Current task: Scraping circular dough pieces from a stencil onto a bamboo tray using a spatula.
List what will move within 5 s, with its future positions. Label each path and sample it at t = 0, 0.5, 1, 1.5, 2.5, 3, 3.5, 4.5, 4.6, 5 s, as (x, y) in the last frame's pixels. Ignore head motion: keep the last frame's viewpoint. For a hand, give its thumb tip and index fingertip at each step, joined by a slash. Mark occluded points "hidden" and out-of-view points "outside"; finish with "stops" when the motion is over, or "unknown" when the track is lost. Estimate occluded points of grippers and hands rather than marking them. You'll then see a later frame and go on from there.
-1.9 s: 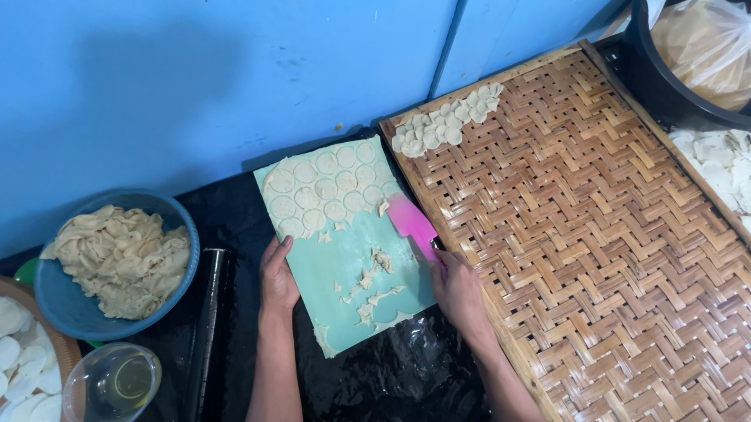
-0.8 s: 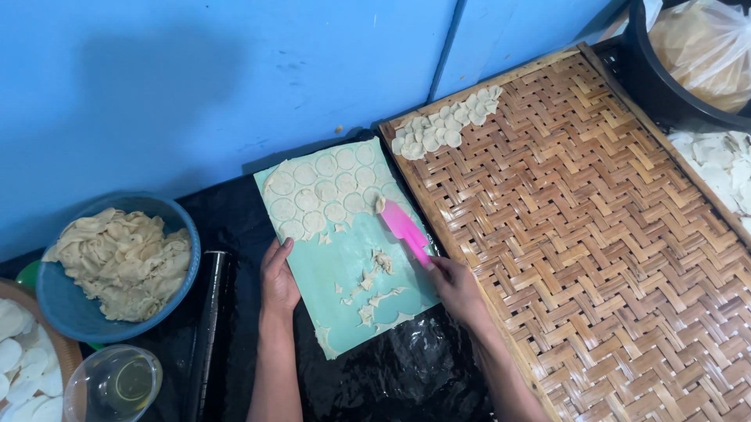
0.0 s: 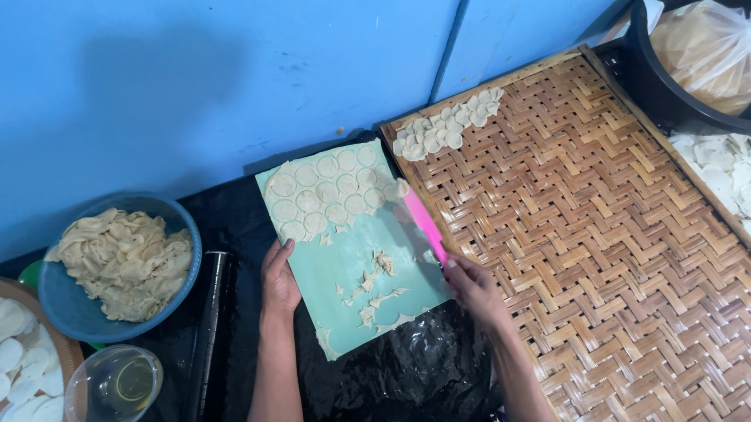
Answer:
pink spatula: (424, 220) (483, 159) (498, 153) (489, 152) (444, 239) (445, 243) (433, 247) (406, 281) (414, 282) (433, 258)
mint green stencil sheet: (350, 247) (354, 246) (355, 246) (355, 247) (350, 251) (353, 258) (335, 259) stops
round dough piece: (400, 189) (471, 133) hidden hidden (464, 133) stops
left hand: (289, 242)/(301, 224) (289, 241)/(300, 222) (290, 241)/(300, 223) (290, 243)/(301, 223) (299, 248)/(299, 231) (308, 284)/(285, 243) (280, 278)/(276, 251) stops
right hand: (448, 266)/(436, 260) (496, 193)/(497, 188) (507, 188)/(514, 177) (500, 188)/(506, 177) (470, 280)/(467, 258) (471, 284)/(469, 263) (457, 285)/(457, 265) (445, 318)/(438, 298) (453, 321)/(442, 297) (461, 300)/(459, 282)

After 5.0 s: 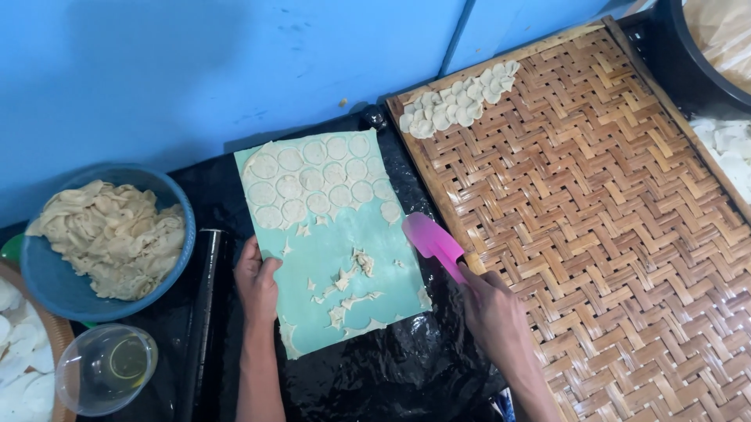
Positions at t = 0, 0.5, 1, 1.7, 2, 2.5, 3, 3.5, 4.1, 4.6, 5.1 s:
pink spatula: (437, 243) (419, 227) (478, 184) (517, 127) (498, 157) (412, 221) (397, 210) (401, 207) (403, 235) (392, 241) (408, 247)
round dough piece: (391, 211) (388, 209) (454, 154) (504, 102) (498, 105) (487, 109) stops
round dough piece: (361, 192) (361, 192) (361, 192) (361, 192) (361, 192) (361, 192) (361, 192) (373, 183) (363, 220) stops
right hand: (463, 287)/(462, 268) (445, 269)/(444, 246) (497, 235)/(496, 215) (525, 166)/(532, 149) (514, 206)/(516, 188) (435, 264)/(434, 244) (420, 248)/(418, 228) (433, 251)/(425, 238) (430, 270)/(429, 252) (434, 281)/(427, 261) (447, 285)/(442, 266)

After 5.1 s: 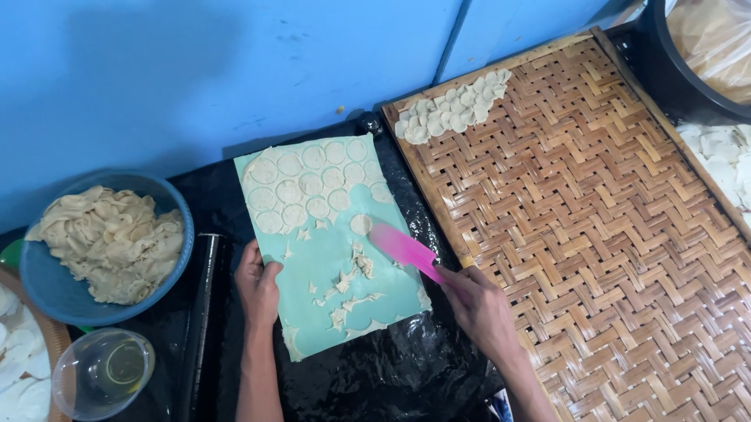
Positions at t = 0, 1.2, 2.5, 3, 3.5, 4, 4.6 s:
pink spatula: (406, 250) (506, 154) (493, 162) (426, 223) (426, 215) (416, 212) (407, 201)
round dough piece: (360, 224) (488, 124) (498, 111) stops
right hand: (445, 287)/(440, 268) (514, 197)/(517, 184) (510, 212)/(511, 196) (450, 264)/(450, 246) (447, 250)/(447, 231) (440, 248)/(438, 234) (436, 242)/(432, 228)

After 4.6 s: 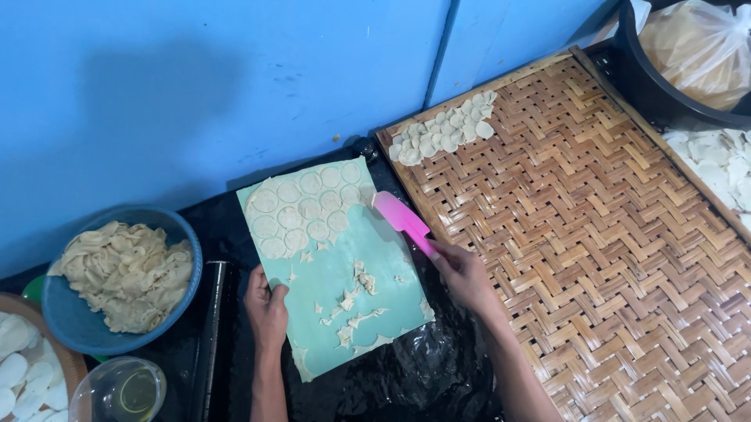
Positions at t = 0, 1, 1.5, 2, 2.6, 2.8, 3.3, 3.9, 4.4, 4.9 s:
pink spatula: (404, 219) (506, 138) (529, 138) (391, 234) (374, 235) (371, 236) (437, 194) (517, 131) (521, 127) (529, 120)
round dough piece: (372, 199) (493, 115) (485, 120) stops
round dough piece: (337, 222) (337, 222) (337, 222) (337, 222) (337, 222) (339, 219) (411, 166) (500, 103) (500, 106) (496, 106)
right hand: (434, 258)/(430, 244) (518, 172)/(517, 163) (536, 176)/(542, 162) (422, 270)/(419, 254) (402, 269)/(400, 252) (400, 272)/(397, 256) (458, 240)/(455, 224) (522, 166)/(524, 157) (529, 158)/(533, 148) (536, 167)/(543, 145)

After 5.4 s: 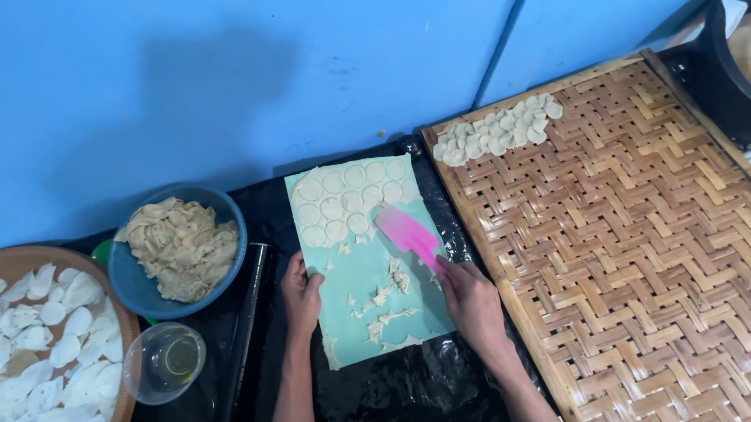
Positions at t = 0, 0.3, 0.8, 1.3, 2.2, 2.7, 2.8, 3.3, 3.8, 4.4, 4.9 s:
pink spatula: (410, 236) (405, 237) (398, 239) (391, 235) (554, 171) (576, 145) (578, 145) (598, 167) (443, 250) (387, 237) (393, 231)
round dough piece: (358, 223) (358, 223) (358, 223) (355, 223) (538, 139) (561, 117) (559, 118) (548, 127) stops
right hand: (441, 277)/(439, 258) (435, 279)/(434, 260) (425, 276)/(424, 258) (422, 271)/(418, 255) (560, 222)/(561, 210) (579, 179)/(582, 172) (581, 181)/(587, 174) (599, 210)/(609, 201) (473, 300)/(473, 282) (421, 278)/(416, 257) (426, 273)/(420, 251)

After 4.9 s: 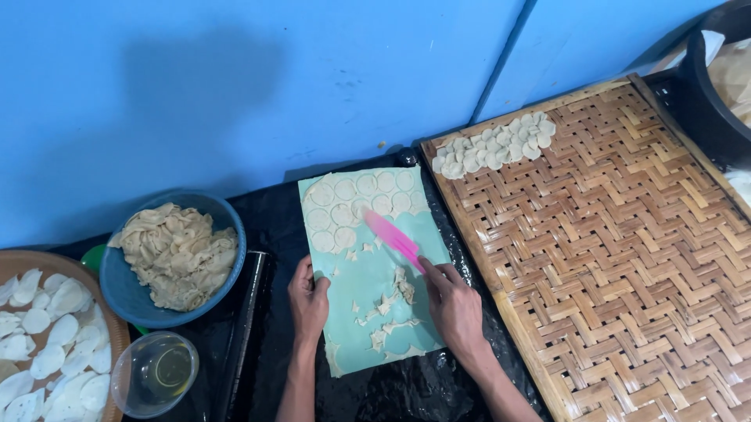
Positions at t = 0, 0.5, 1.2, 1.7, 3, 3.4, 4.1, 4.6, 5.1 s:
pink spatula: (394, 238) (385, 247) (378, 254) (371, 254) (381, 247) (378, 251) (451, 232) (577, 168) (579, 156)
round dough piece: (345, 237) (345, 237) (343, 235) (344, 236) (346, 237) (344, 237) (422, 210) (570, 138) (564, 134)
right hand: (427, 279)/(421, 258) (417, 285)/(414, 266) (415, 290)/(405, 278) (411, 291)/(405, 268) (414, 280)/(409, 266) (413, 288)/(405, 273) (478, 281)/(475, 258) (577, 203)/(585, 195) (579, 201)/(595, 174)

